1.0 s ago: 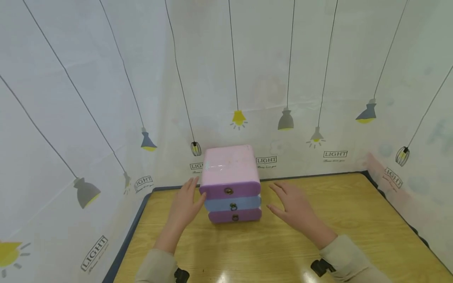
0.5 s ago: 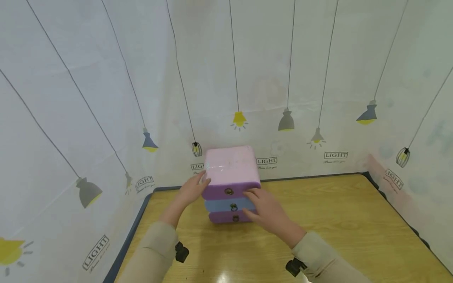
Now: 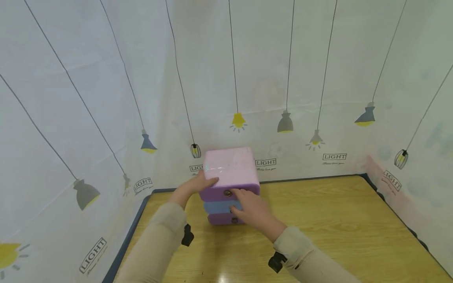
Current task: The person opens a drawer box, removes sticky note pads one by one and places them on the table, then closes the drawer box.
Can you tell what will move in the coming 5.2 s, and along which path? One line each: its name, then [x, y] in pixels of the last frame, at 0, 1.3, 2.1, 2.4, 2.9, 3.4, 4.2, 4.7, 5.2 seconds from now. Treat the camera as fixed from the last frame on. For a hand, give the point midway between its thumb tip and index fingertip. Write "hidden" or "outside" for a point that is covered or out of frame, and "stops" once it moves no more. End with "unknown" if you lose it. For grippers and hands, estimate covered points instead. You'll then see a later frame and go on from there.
purple plastic drawer: [226, 193] [228, 196] [228, 210] [229, 214] [230, 218] stops
right hand: [230, 196] [233, 207] [234, 225] [234, 232] [237, 238] [233, 246] [234, 235] [232, 209] [234, 207]

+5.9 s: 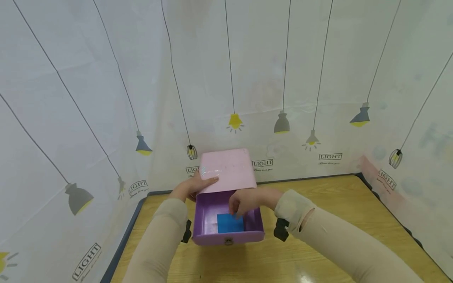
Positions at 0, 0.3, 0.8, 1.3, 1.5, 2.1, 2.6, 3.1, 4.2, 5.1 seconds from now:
blue sticky note pad: [230, 223] [231, 223] [240, 212] [259, 199] [265, 195] [279, 200] [280, 206] [281, 208] [277, 202] [279, 201]
right hand: [234, 214] [239, 218] [244, 201] [261, 190] [267, 191] [278, 196] [280, 204] [281, 208] [279, 203] [275, 208]

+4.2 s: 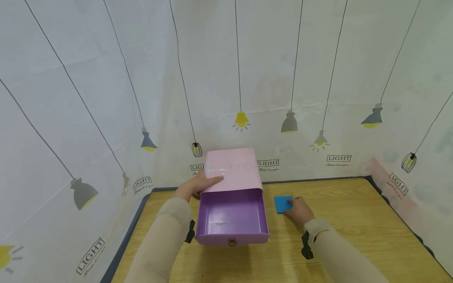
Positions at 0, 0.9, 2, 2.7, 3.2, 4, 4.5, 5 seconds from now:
purple plastic drawer: [232, 221] [232, 221] [232, 221] [234, 217] [232, 211] [232, 199] stops
right hand: [284, 204] [280, 210] [266, 235] [266, 226] [262, 214] [259, 195] [260, 194] [246, 215]

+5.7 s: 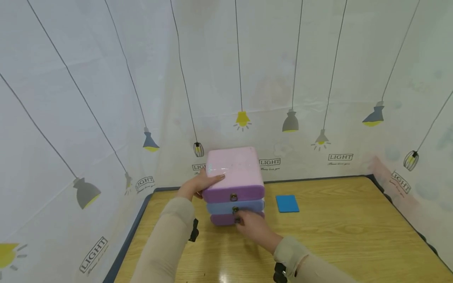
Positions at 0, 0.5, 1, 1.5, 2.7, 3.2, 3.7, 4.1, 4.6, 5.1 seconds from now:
light blue plastic drawer: [234, 208] [234, 212] [231, 211] [231, 211] [236, 224] [237, 228] stops
right hand: [236, 217] [236, 218] [235, 208] [235, 209] [237, 243] [238, 253] [237, 252] [239, 227] [243, 219] [244, 218]

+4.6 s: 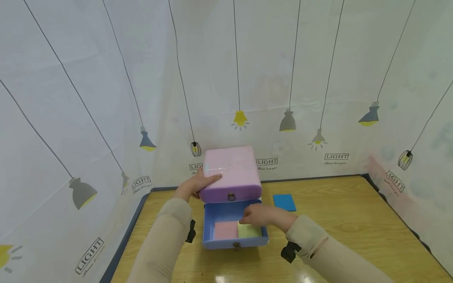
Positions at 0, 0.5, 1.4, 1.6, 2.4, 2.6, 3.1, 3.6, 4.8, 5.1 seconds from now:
yellow sticky note pad: [249, 230] [249, 230] [246, 230] [245, 230] [270, 212] [277, 210] [290, 215] [302, 220] [306, 209] [304, 205]
right hand: [241, 219] [242, 218] [249, 227] [250, 226] [267, 209] [274, 206] [289, 209] [303, 212] [306, 208] [304, 205]

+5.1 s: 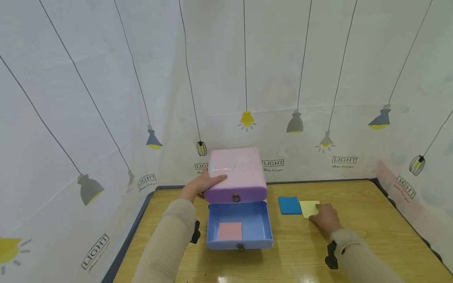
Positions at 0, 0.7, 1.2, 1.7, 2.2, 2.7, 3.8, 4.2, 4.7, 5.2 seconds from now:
right hand: [310, 209] [308, 206] [307, 206] [300, 205] [283, 206] [264, 209] [238, 217] [237, 216] [234, 216] [232, 223]

